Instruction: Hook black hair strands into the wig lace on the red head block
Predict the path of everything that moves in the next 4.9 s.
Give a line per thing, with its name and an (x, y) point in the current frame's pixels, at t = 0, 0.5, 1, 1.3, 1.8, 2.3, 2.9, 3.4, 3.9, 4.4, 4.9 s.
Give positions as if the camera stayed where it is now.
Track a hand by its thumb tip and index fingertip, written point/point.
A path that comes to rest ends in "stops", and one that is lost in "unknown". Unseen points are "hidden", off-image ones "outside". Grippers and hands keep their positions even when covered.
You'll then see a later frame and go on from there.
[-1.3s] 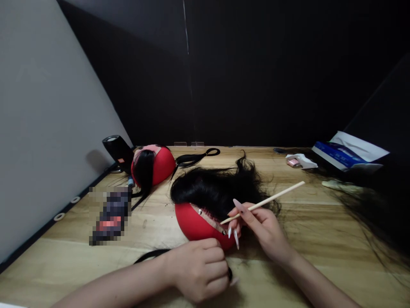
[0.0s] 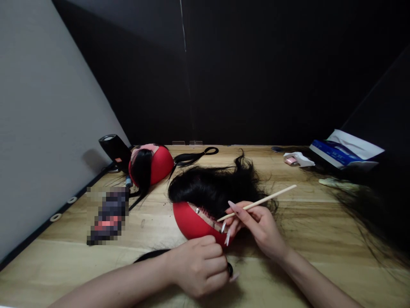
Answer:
wooden-handled ventilating hook: (256, 204) (254, 204) (255, 205) (255, 206) (255, 204) (251, 201) (252, 202) (262, 201) (274, 204) (279, 200) (280, 204)
long bundle of black hair strands: (230, 270) (229, 268) (232, 282) (232, 285) (232, 284) (231, 280) (231, 279) (231, 279) (227, 277) (231, 294) (226, 305)
left hand: (232, 276)/(216, 276) (231, 274)/(216, 274) (236, 290)/(218, 285) (237, 295)/(219, 290) (236, 294)/(219, 288) (236, 289)/(219, 283) (235, 288)/(218, 283) (235, 288)/(218, 283) (231, 285)/(214, 281) (233, 304)/(216, 296) outside/(211, 303)
right hand: (233, 208)/(226, 213) (235, 208)/(228, 215) (234, 210)/(228, 219) (234, 211)/(227, 219) (232, 209)/(229, 221) (232, 205)/(230, 219) (229, 205)/(232, 222) (232, 204)/(233, 221) (242, 208)/(232, 219) (258, 202)/(243, 211) unknown

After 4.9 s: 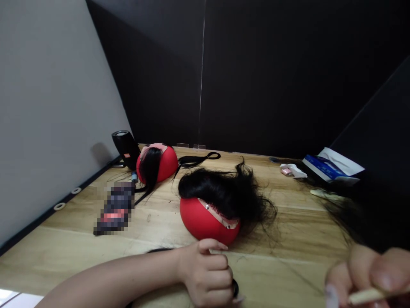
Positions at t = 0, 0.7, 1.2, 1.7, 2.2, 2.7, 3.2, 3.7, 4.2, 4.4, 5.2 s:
wooden-handled ventilating hook: (286, 201) (287, 206) (280, 224) (286, 231) (290, 235) (293, 246) (294, 251) (293, 246) (277, 217) stops
long bundle of black hair strands: (235, 288) (232, 262) (234, 260) (235, 259) (235, 260) (235, 260) (235, 261) (235, 261) (235, 260) (235, 268) (179, 268)
left hand: (238, 294)/(221, 287) (235, 267)/(220, 267) (237, 263)/(223, 266) (237, 260)/(223, 265) (239, 262)/(225, 267) (239, 263)/(225, 267) (238, 263)/(224, 268) (237, 262)/(223, 268) (237, 262)/(223, 268) (240, 272)/(223, 272) (228, 233)/(224, 233)

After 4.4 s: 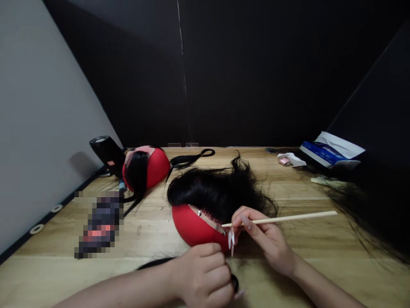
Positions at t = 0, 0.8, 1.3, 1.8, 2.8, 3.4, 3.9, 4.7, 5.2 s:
wooden-handled ventilating hook: (279, 219) (279, 219) (278, 216) (275, 214) (272, 213) (267, 211) (264, 211) (267, 212) (264, 211)
long bundle of black hair strands: (234, 283) (166, 296) hidden hidden (241, 278) stops
left hand: (240, 288)/(221, 289) (223, 243)/(219, 242) (216, 241)/(216, 237) (234, 276)/(226, 282) (244, 280)/(231, 287) stops
right hand: (244, 219)/(236, 231) (244, 217)/(237, 231) (244, 215)/(238, 230) (245, 214)/(237, 227) (241, 215)/(234, 224) (241, 216)/(232, 219) stops

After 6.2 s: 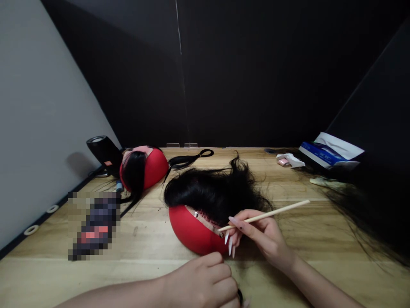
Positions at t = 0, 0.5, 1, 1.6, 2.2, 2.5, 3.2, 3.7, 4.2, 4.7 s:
wooden-handled ventilating hook: (264, 216) (265, 215) (264, 211) (268, 211) (285, 215) (281, 216) (296, 199) (301, 206) (301, 207) (298, 208)
long bundle of black hair strands: (240, 297) (240, 296) (239, 295) (239, 292) (235, 279) (234, 281) (234, 301) (225, 271) (229, 271) (236, 274)
left hand: (244, 299)/(227, 300) (243, 298)/(228, 298) (245, 297)/(228, 298) (243, 296)/(226, 297) (237, 284)/(223, 287) (238, 283)/(222, 286) outside/(223, 303) (227, 270)/(215, 282) (231, 271)/(220, 281) (241, 277)/(224, 283)
right hand: (235, 222)/(230, 230) (234, 220)/(231, 230) (232, 217)/(231, 227) (234, 215)/(238, 231) (243, 217)/(237, 227) (246, 218)/(237, 228) (286, 197)/(279, 206) (293, 207)/(290, 223) (295, 209)/(295, 225) (292, 209)/(300, 227)

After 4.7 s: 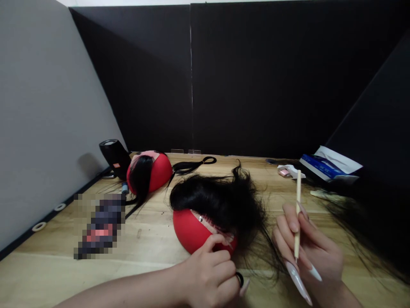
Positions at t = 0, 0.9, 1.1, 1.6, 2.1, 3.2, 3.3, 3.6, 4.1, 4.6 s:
wooden-handled ventilating hook: (298, 216) (337, 207) (371, 208) (270, 249) (261, 196) outside outside (298, 287) (377, 258) (301, 274)
long bundle of black hair strands: (240, 279) (236, 288) (236, 288) (235, 287) (233, 281) outside outside outside outside (251, 234)
left hand: (245, 282)/(227, 288) (241, 291)/(224, 296) (241, 290)/(224, 295) (239, 288)/(224, 294) (236, 281)/(222, 287) outside outside (243, 249)/(235, 274) (218, 231)/(187, 269) (235, 224)/(227, 254)
right hand: (293, 216)/(300, 233) (317, 184)/(320, 189) (330, 182)/(325, 183) (243, 230)/(233, 214) (232, 186)/(230, 187) (354, 187)/(325, 198) (323, 217)/(303, 233) (233, 278)/(231, 275) (339, 226)/(320, 217) (227, 237)/(230, 270)

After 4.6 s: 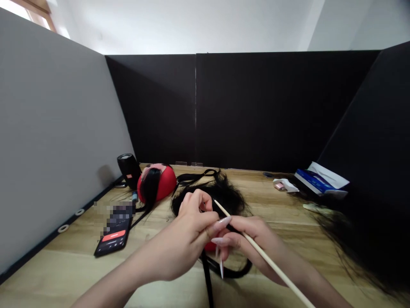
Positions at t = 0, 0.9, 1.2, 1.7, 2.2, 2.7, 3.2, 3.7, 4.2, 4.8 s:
wooden-handled ventilating hook: (261, 253) (275, 200) (277, 199) (278, 198) (280, 201) (268, 225) (279, 224) (284, 202) (296, 195) (289, 204)
long bundle of black hair strands: (233, 229) (247, 210) (252, 210) (253, 209) (253, 210) (247, 225) (253, 226) (255, 210) (258, 209) (251, 205)
left hand: (222, 221)/(217, 244) (121, 261)/(110, 252) (123, 253)/(119, 243) (132, 243)/(131, 235) (141, 238)/(140, 235) (172, 228)/(173, 214) (250, 231)/(235, 210) (228, 206)/(227, 215) (155, 234)/(157, 230) (141, 228)/(118, 227)
right hand: (217, 230)/(219, 253) (243, 174)/(238, 191) (247, 176)/(241, 190) (248, 177)/(242, 189) (248, 177)/(243, 196) (228, 191)/(224, 207) (238, 203)/(235, 220) (250, 182)/(242, 196) (253, 169)/(253, 188) (245, 174)/(242, 194)

